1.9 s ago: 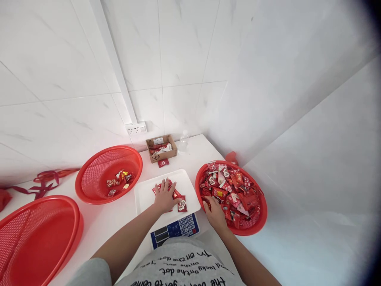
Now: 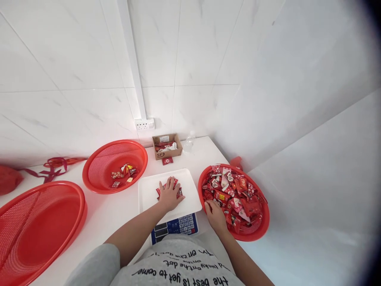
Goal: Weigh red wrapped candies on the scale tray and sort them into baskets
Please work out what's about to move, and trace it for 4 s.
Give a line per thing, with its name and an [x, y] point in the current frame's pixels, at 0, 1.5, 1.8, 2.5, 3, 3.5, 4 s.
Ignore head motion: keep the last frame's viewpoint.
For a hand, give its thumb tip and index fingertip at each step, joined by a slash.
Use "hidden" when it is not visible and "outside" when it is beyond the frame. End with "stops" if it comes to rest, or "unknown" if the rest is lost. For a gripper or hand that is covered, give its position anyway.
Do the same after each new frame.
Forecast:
red plastic mesh basket: [115, 166] hidden hidden [76, 233] stops
red plastic mesh basket: [37, 234] hidden hidden [74, 183] [114, 172] [121, 165] [124, 164]

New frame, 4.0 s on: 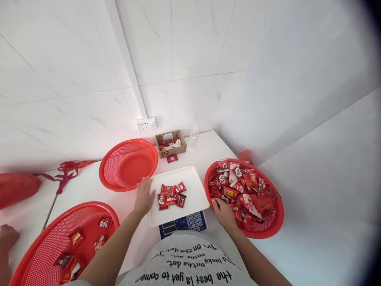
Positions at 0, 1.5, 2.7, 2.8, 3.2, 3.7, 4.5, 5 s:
small dark red candy: [181, 201] [181, 201] [165, 185] [156, 178] [154, 171] [151, 164] stops
left hand: [154, 190]/[153, 178] [174, 223]/[175, 199] [170, 183]/[168, 186] [161, 175]/[160, 179] unknown
right hand: [214, 200]/[210, 200] [214, 200]/[210, 200] [214, 199]/[210, 200] [214, 199]/[211, 200] [214, 199]/[210, 200] [214, 198]/[210, 199] [212, 195]/[213, 183] [221, 193]/[220, 187]

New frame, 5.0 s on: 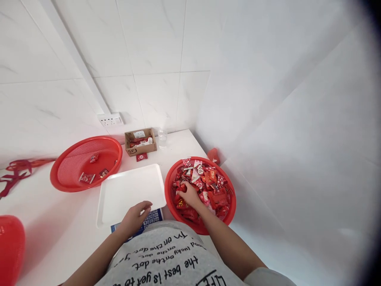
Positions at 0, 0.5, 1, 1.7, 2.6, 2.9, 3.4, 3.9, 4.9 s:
large plain red packet: [182, 188] [188, 190] [172, 204] [139, 203] [121, 210] [110, 213] [111, 205] [118, 195] [115, 191]
left hand: [150, 208]/[153, 206] [167, 205]/[168, 200] [175, 211]/[175, 203] [139, 208]/[138, 203] [125, 205]/[128, 203] [114, 209]/[119, 208] [115, 205]/[117, 202] [117, 200]/[120, 192] [120, 199]/[123, 188]
right hand: [179, 191]/[179, 185] [186, 193]/[186, 186] [175, 199]/[174, 196] [178, 194]/[177, 190] [176, 207]/[177, 197] [171, 204]/[172, 196] [169, 197]/[168, 198] [172, 195]/[170, 192] [169, 206]/[170, 207]

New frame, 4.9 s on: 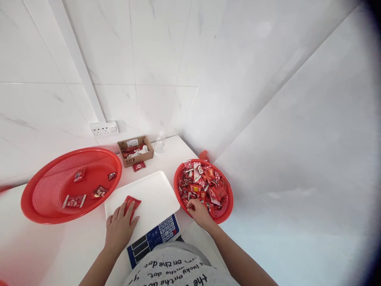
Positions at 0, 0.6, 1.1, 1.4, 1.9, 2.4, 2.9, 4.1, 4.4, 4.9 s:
slim red candy with white label: [190, 207] [154, 229] [161, 234] [161, 233] [162, 232] [167, 228] [163, 225] [161, 233] [158, 234] [154, 240]
left hand: [134, 214]/[132, 202] [158, 226]/[154, 236] [163, 228]/[163, 243] [166, 229]/[162, 242] [167, 227]/[162, 241] [165, 221]/[165, 233] [162, 227]/[163, 219] [165, 228]/[164, 247] [163, 229]/[162, 245] [159, 229]/[158, 248]
right hand: [188, 208]/[188, 209] [160, 236]/[159, 231] [160, 243]/[159, 250] [160, 243]/[164, 247] [162, 238]/[165, 250] [166, 236]/[165, 242] [165, 229]/[170, 235] [159, 242]/[163, 257] [161, 238]/[162, 259] [156, 247]/[157, 262]

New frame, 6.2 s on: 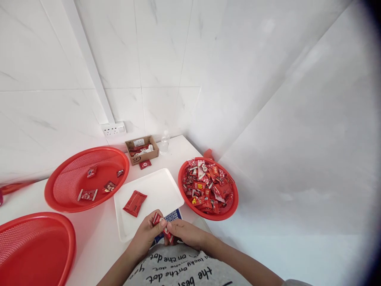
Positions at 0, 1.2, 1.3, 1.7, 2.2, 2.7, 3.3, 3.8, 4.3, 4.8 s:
slim red candy with white label: [163, 225] [160, 216] [159, 216] [163, 214] [161, 216] [166, 216] [171, 218] [168, 212] [149, 199] [150, 200]
left hand: [168, 219]/[163, 227] [166, 216]/[166, 224] [165, 216]/[165, 223] [171, 219]/[171, 222] [164, 216]/[166, 220] [165, 210]/[166, 223] [174, 218]/[170, 232] [169, 212]/[165, 226] [156, 199]/[155, 204] [153, 206]/[148, 216]
right hand: [168, 223]/[167, 244] [169, 216]/[165, 234] [168, 216]/[165, 233] [171, 214]/[167, 230] [171, 206]/[168, 212] [166, 206]/[170, 214] [171, 208]/[174, 221] [179, 200]/[178, 213] [189, 188]/[187, 187] [186, 191]/[183, 182]

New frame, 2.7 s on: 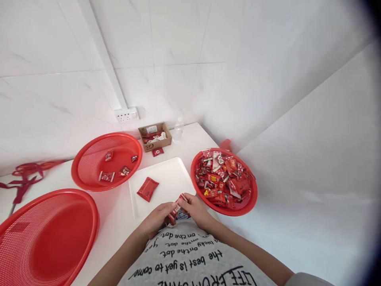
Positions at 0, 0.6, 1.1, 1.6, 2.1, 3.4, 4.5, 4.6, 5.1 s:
slim red candy with white label: [177, 207] [182, 210] [179, 203] [161, 187] stops
red patterned candy: hidden hidden hidden hidden hidden hidden hidden [200, 177] [209, 169]
left hand: [176, 202]/[177, 213] [185, 210]/[180, 223] [181, 204]/[176, 216] [167, 189]/[167, 193] [164, 194]/[160, 202] [164, 198]/[160, 205] [164, 199]/[161, 206] stops
right hand: [177, 199]/[181, 205] [183, 201]/[185, 212] [191, 193]/[190, 205] [202, 179]/[200, 178] [198, 181]/[195, 172] [197, 179]/[194, 176] unknown

